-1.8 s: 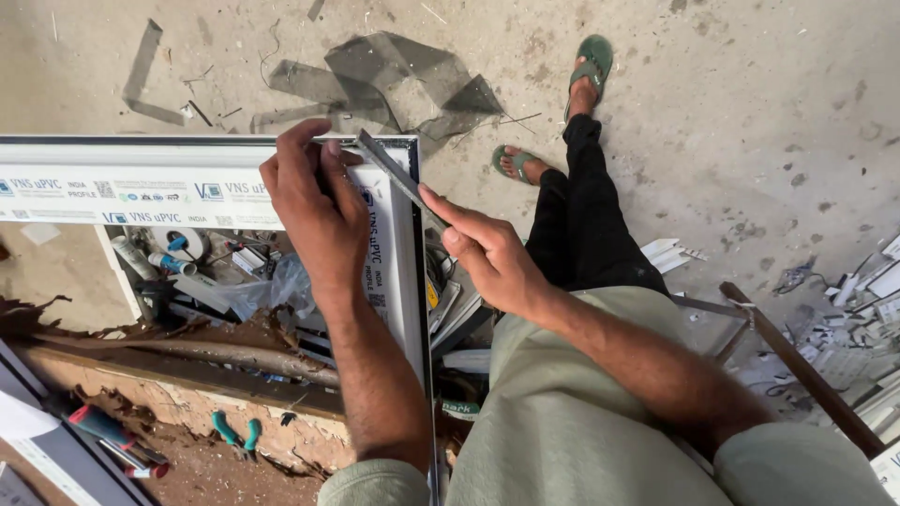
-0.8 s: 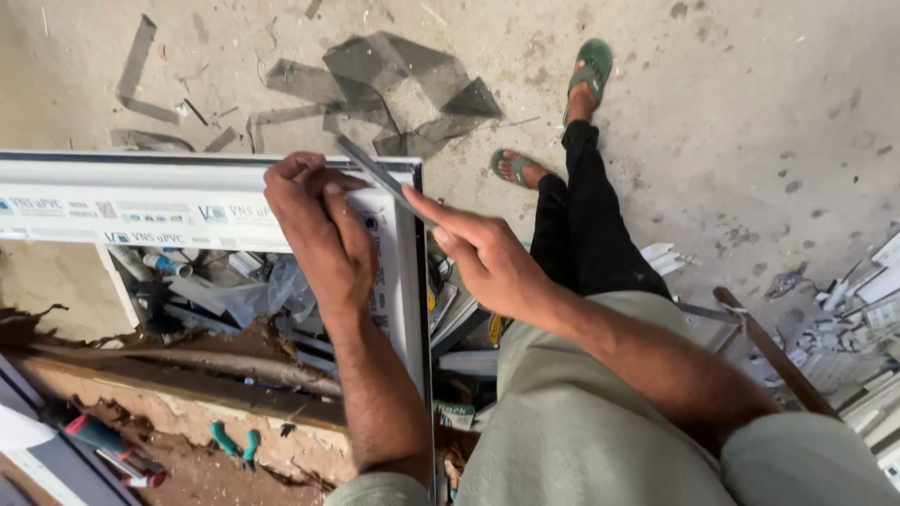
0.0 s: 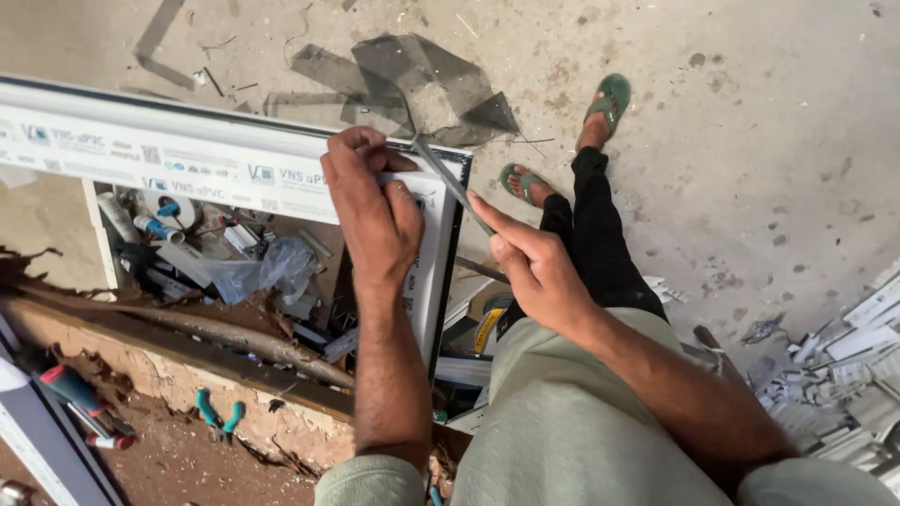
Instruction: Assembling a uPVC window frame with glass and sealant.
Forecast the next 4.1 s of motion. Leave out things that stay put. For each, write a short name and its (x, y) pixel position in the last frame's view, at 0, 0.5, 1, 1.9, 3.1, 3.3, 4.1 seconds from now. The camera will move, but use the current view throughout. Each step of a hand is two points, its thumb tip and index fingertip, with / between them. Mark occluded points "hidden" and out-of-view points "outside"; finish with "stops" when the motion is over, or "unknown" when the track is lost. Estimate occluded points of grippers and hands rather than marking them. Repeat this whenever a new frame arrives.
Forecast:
flat metal file: (450, 183) (423, 155) (419, 152) (545, 253) (589, 243) (603, 243) (652, 315)
left hand: (380, 187)/(375, 141) (387, 185)/(380, 146) (381, 183)/(377, 149) (459, 182)/(415, 153) (436, 205)/(417, 174) (436, 194)/(436, 176) (436, 182)/(426, 157)
right hand: (489, 236)/(468, 190) (477, 216)/(456, 172) (498, 241)/(478, 192) (566, 303)/(556, 265) (603, 279)/(603, 247) (620, 278)/(619, 249) (657, 337)/(658, 311)

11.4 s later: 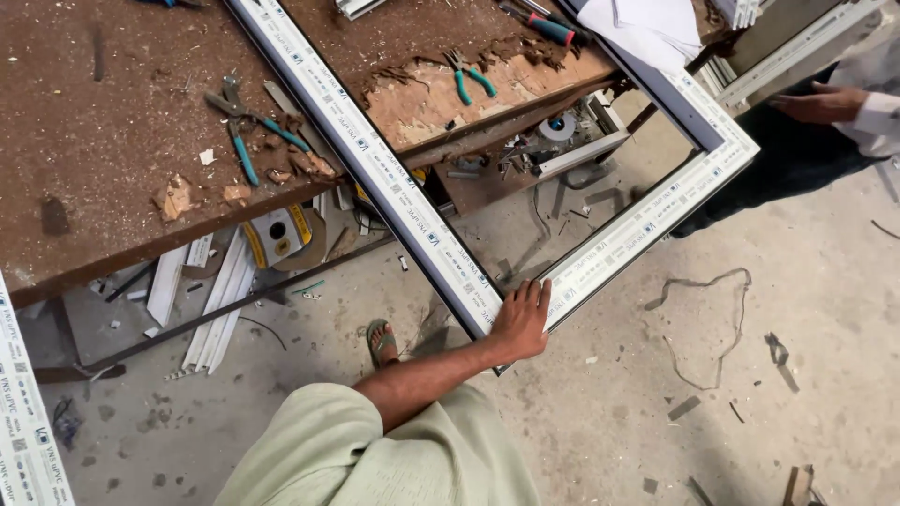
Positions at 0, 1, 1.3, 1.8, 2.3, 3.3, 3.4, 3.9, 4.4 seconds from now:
flat metal file: hidden (483, 465) (489, 476) (517, 493) (513, 499) outside outside outside outside
left hand: (542, 329)/(543, 278) (538, 335)/(558, 297) (538, 336)/(558, 304) (541, 333)/(561, 308) (533, 329)/(551, 315) (540, 330)/(548, 327) (541, 331)/(550, 328) (536, 357)/(547, 353) (531, 413)/(543, 410)
right hand: (491, 500)/(501, 503) (466, 471)/(474, 482) (467, 486)/(470, 493) (495, 474)/(487, 489) (491, 478)/(482, 488) outside outside outside outside

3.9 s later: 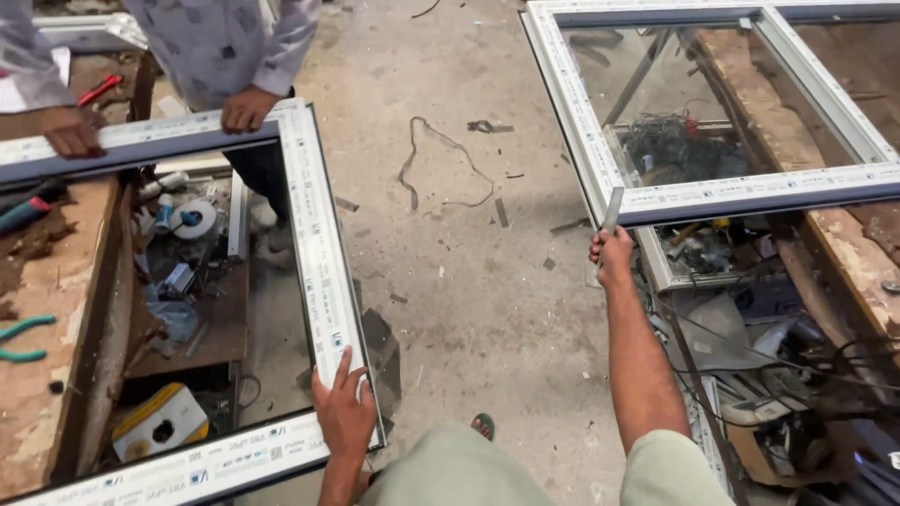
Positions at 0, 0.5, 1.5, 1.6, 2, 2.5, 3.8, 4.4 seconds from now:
flat metal file: (610, 221) (626, 186) outside outside outside outside outside hidden
left hand: (363, 384)/(363, 370) (407, 413)/(408, 400) (249, 493)/(258, 471) outside outside outside outside (136, 504)/(142, 485)
right hand: (602, 227)/(604, 227) (626, 200)/(618, 195) outside/(285, 497) outside/(284, 488) (320, 485)/(307, 456) (313, 483)/(305, 456) (318, 488)/(307, 460) (349, 466)/(335, 446)

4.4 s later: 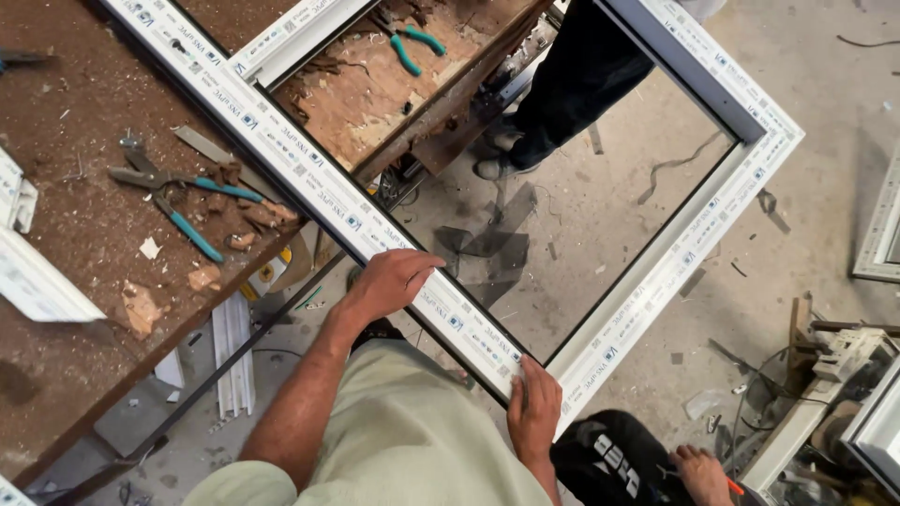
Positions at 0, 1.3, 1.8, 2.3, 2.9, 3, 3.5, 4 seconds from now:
red-tipped mallet and teal-handled chisel: hidden outside outside outside (424, 116) (467, 209) outside outside
left hand: (429, 270)/(440, 262) outside outside outside (415, 193)/(431, 177) (427, 279)/(466, 269) outside outside

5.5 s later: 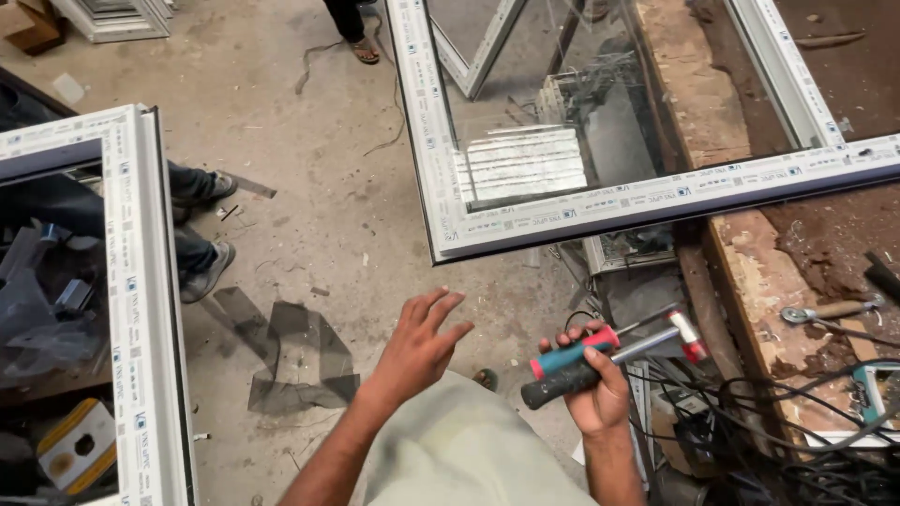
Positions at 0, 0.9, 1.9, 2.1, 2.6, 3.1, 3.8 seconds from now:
red-tipped mallet and teal-handled chisel: (607, 354) (537, 226) (601, 189) (607, 182) (611, 181) (613, 183) (692, 121)
left hand: (450, 343)/(468, 327) (474, 238)/(487, 204) (463, 201)/(419, 182) (465, 211)/(426, 199) (461, 210)/(415, 203) (445, 236)/(425, 234) (461, 212)/(421, 204)
right hand: (587, 355)/(590, 328) (518, 221)/(521, 217) (588, 190)/(585, 183) (593, 186)/(588, 180) (597, 184)/(590, 178) (599, 185)/(593, 179) (679, 108)/(679, 104)

